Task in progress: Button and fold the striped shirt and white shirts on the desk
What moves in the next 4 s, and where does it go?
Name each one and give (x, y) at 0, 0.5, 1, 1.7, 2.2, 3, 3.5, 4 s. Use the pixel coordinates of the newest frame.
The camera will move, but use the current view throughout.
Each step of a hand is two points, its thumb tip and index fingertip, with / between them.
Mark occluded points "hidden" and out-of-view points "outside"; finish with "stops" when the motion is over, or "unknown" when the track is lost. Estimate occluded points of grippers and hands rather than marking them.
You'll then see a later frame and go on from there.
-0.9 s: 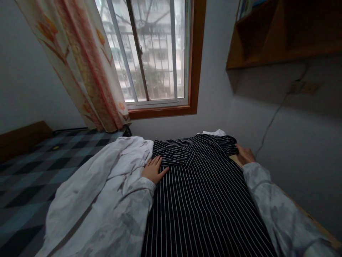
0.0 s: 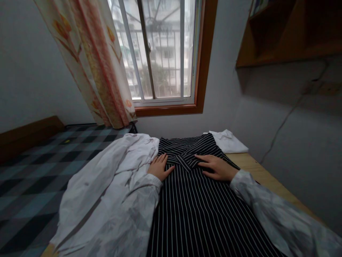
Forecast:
left hand: (174, 167)/(169, 156) (172, 161)/(169, 157) (165, 151)/(160, 150) (163, 153)/(161, 155) (166, 154)/(161, 156) (164, 161)/(162, 160) (165, 164)/(160, 165) (166, 159)/(161, 162)
right hand: (205, 171)/(196, 165) (216, 149)/(218, 146) (212, 141)/(213, 142) (216, 145)/(219, 148) (219, 146)/(222, 151) (218, 155)/(222, 158) (222, 158)/(223, 162) (224, 156)/(227, 154)

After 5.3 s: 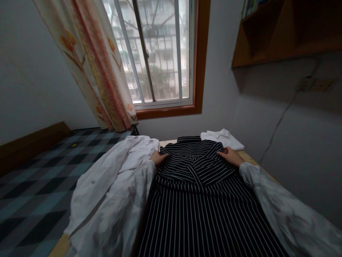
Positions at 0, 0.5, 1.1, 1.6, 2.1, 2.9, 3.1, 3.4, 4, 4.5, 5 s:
black shirt with white stripes: (198, 196) (195, 191) (193, 190) (190, 190) (191, 190) (200, 191) (200, 189) (197, 187) stops
right hand: (218, 152)/(220, 151) (215, 146)/(218, 142) (204, 166)/(202, 155) (191, 168)/(190, 156) (189, 169)/(188, 156) (192, 164)/(189, 156) (191, 160)/(189, 156) (177, 154)/(178, 152) (181, 149)/(181, 150) (172, 149)/(173, 147) (182, 144)/(184, 140)

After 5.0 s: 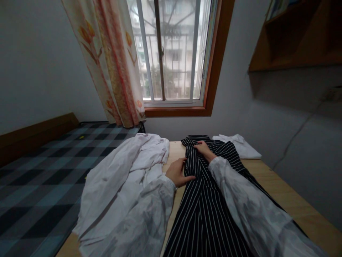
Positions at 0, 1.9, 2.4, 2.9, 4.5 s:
black shirt with white stripes: (211, 191) (216, 198) (210, 198) (208, 196) (209, 192)
left hand: (195, 178)/(189, 159) (182, 164)/(181, 169) (177, 158)/(170, 163) (173, 155)/(170, 154) (184, 147)/(177, 152)
right hand: (193, 145)/(195, 142) (234, 163)/(235, 163) (233, 161)/(234, 162) (234, 162)/(234, 161) (244, 150)/(242, 150)

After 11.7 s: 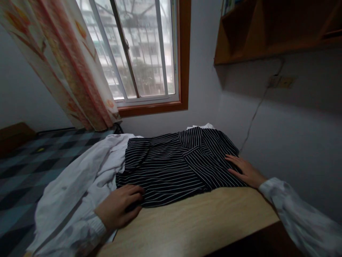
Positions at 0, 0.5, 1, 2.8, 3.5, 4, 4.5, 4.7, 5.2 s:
black shirt with white stripes: (179, 168) (179, 162) (179, 165) (179, 158) (179, 158) (180, 158) (182, 158) (183, 160) (185, 164)
left hand: (139, 206)/(143, 205) (139, 186)/(139, 190) (138, 181)/(135, 186) (128, 167)/(123, 170) (166, 181)/(166, 167) (153, 185)/(146, 169) (129, 184)/(135, 176) (127, 189)/(135, 181) (133, 193)/(129, 196)
right hand: (229, 169)/(224, 159) (238, 182)/(229, 178) (232, 168)/(230, 169) (228, 153)/(229, 154) (206, 166)/(202, 154) (220, 167)/(217, 153) (222, 171)/(219, 154) (226, 175)/(222, 158) (234, 184)/(228, 166)

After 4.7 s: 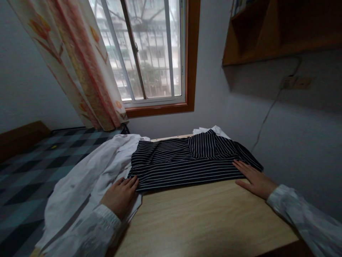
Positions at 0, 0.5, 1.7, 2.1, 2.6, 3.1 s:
black shirt with white stripes: (189, 163) (192, 167) (188, 169) (187, 168) (189, 173) (190, 172)
left hand: (132, 190)/(141, 182) (139, 195)/(134, 197) (151, 149)/(147, 141) (146, 143)/(143, 143) (134, 167)/(139, 167) (152, 165)/(151, 164)
right hand: (236, 181)/(231, 162) (245, 192)/(238, 171) unknown

